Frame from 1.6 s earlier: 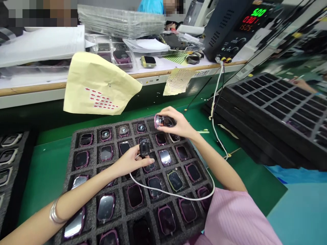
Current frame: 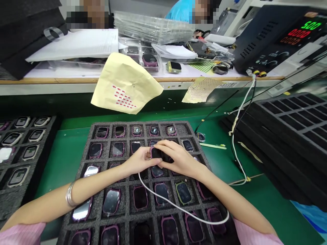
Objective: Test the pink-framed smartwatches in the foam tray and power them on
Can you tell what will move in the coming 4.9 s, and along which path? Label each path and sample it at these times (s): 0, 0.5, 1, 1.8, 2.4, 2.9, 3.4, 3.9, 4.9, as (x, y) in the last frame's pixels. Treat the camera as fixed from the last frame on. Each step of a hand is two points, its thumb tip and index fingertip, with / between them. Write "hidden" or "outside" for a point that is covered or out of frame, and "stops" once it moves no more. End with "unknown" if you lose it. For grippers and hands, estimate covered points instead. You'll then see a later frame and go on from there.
black charging dock with white cable: (151, 154) hidden hidden (158, 158) (156, 154) hidden hidden hidden (156, 156)
pink-framed smartwatch: (156, 153) (155, 159) (156, 160) (182, 129) stops
cream-framed smartwatch: (188, 145) (188, 145) (188, 145) (188, 145) (167, 156) (156, 156) (157, 161) (157, 162) (185, 144)
left hand: (165, 161)/(160, 160) (164, 167)/(160, 165) (165, 168)/(161, 166) (166, 167)/(162, 167) (165, 172)/(162, 163) (165, 163)/(157, 163) (164, 169)/(157, 168) (164, 171)/(159, 171) (165, 170)/(165, 163)
right hand: (158, 161)/(153, 150) (156, 167)/(154, 153) (157, 169)/(154, 155) (188, 140)/(184, 128) (169, 161)/(165, 148) (157, 162)/(152, 151) (156, 168)/(154, 155) (156, 172)/(154, 156) (180, 152)/(180, 138)

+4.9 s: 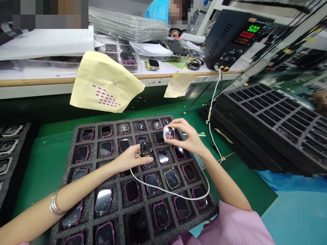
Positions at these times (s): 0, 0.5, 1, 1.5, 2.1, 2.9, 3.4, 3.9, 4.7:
black charging dock with white cable: (145, 148) (145, 148) (145, 147) hidden hidden hidden (141, 144) (130, 151) (126, 146)
pink-framed smartwatch: (159, 138) (159, 138) (157, 140) (144, 147) (144, 152) (145, 153) (156, 137) (154, 138) (150, 140)
pink-framed smartwatch: (143, 140) (143, 140) (143, 140) (143, 140) (143, 140) (143, 140) (142, 140) (142, 141) (136, 141)
left hand: (154, 160)/(153, 154) (153, 159)/(151, 154) (153, 162)/(151, 152) (151, 152)/(143, 154) (152, 158)/(147, 157) (151, 158)/(150, 158) (149, 155)/(150, 150) (138, 162)/(140, 156) (137, 160)/(136, 151)
right hand: (166, 142)/(165, 129) (170, 140)/(166, 130) (156, 147)/(153, 137) (146, 154)/(141, 144) (145, 159)/(142, 146) (145, 159)/(143, 148) (155, 145)/(154, 134) (142, 147)/(141, 139) (132, 148)/(133, 139)

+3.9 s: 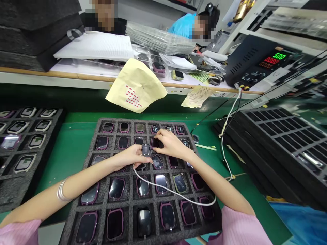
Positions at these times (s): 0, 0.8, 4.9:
black charging dock with white cable: (146, 150) (144, 144) (139, 144)
left hand: (154, 161)/(154, 156) (154, 158)/(151, 151) (153, 146)/(149, 146)
right hand: (155, 149)/(155, 141) (151, 147)/(152, 139) (147, 142)/(145, 136)

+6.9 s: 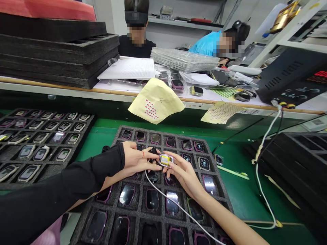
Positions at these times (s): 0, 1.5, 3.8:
pink-framed smartwatch: (166, 160) (167, 159) (171, 153)
left hand: (163, 168)/(162, 158) (162, 158)/(162, 162) (162, 168)/(162, 161)
right hand: (169, 162)/(164, 151) (170, 162)/(166, 150) (167, 158)/(173, 145)

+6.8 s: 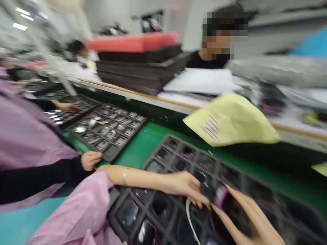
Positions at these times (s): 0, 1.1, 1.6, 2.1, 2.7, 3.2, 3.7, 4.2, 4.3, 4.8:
black charging dock with white cable: (206, 190) hidden hidden (204, 202) (189, 193) hidden hidden hidden hidden (182, 190)
pink-framed smartwatch: (222, 197) (206, 212) (204, 211) (233, 198) (227, 199) (223, 199) stops
pink-framed smartwatch: hidden (202, 184) (202, 184) (202, 184) (201, 181) (188, 192) (187, 194) (188, 195) (189, 195) (200, 179)
left hand: (210, 203)/(202, 201) (219, 224)/(210, 219) (220, 225)/(212, 218) (214, 226)/(211, 217) (191, 209)/(195, 203) (195, 202)/(191, 200) (193, 203)/(191, 202) (195, 205)/(191, 203) (195, 207)/(191, 204) (186, 209)/(182, 201)
right hand: (216, 198)/(219, 183) (205, 219)/(207, 195) (203, 219)/(207, 195) (225, 205)/(227, 186) (200, 189)/(201, 179) (188, 201)/(186, 183) (186, 203)/(187, 185) (186, 205)/(187, 186) (188, 204)/(189, 186) (187, 178)/(189, 168)

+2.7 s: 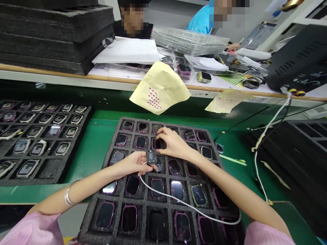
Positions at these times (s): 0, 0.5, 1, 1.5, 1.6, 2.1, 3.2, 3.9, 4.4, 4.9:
pink-framed smartwatch: (157, 144) (151, 158) (150, 160) (151, 161) (152, 160) (156, 142) (153, 142) stops
pink-framed smartwatch: (141, 142) (141, 142) (141, 142) (141, 142) (141, 142) (141, 142) (142, 162) (142, 164) stops
left hand: (156, 169)/(157, 162) (157, 162)/(154, 162) (156, 164)/(155, 163) (157, 164)/(155, 164) (158, 166)/(155, 164) (152, 172)/(149, 167) (146, 167)/(145, 166) (145, 169)/(142, 169) stops
right hand: (158, 149)/(157, 141) (152, 164)/(147, 152) (152, 166)/(148, 154) (152, 167)/(149, 154) (153, 166)/(150, 153) (148, 146)/(147, 138) (142, 167)/(139, 154) (142, 171)/(139, 155) (141, 174)/(140, 157) (140, 174)/(140, 158)

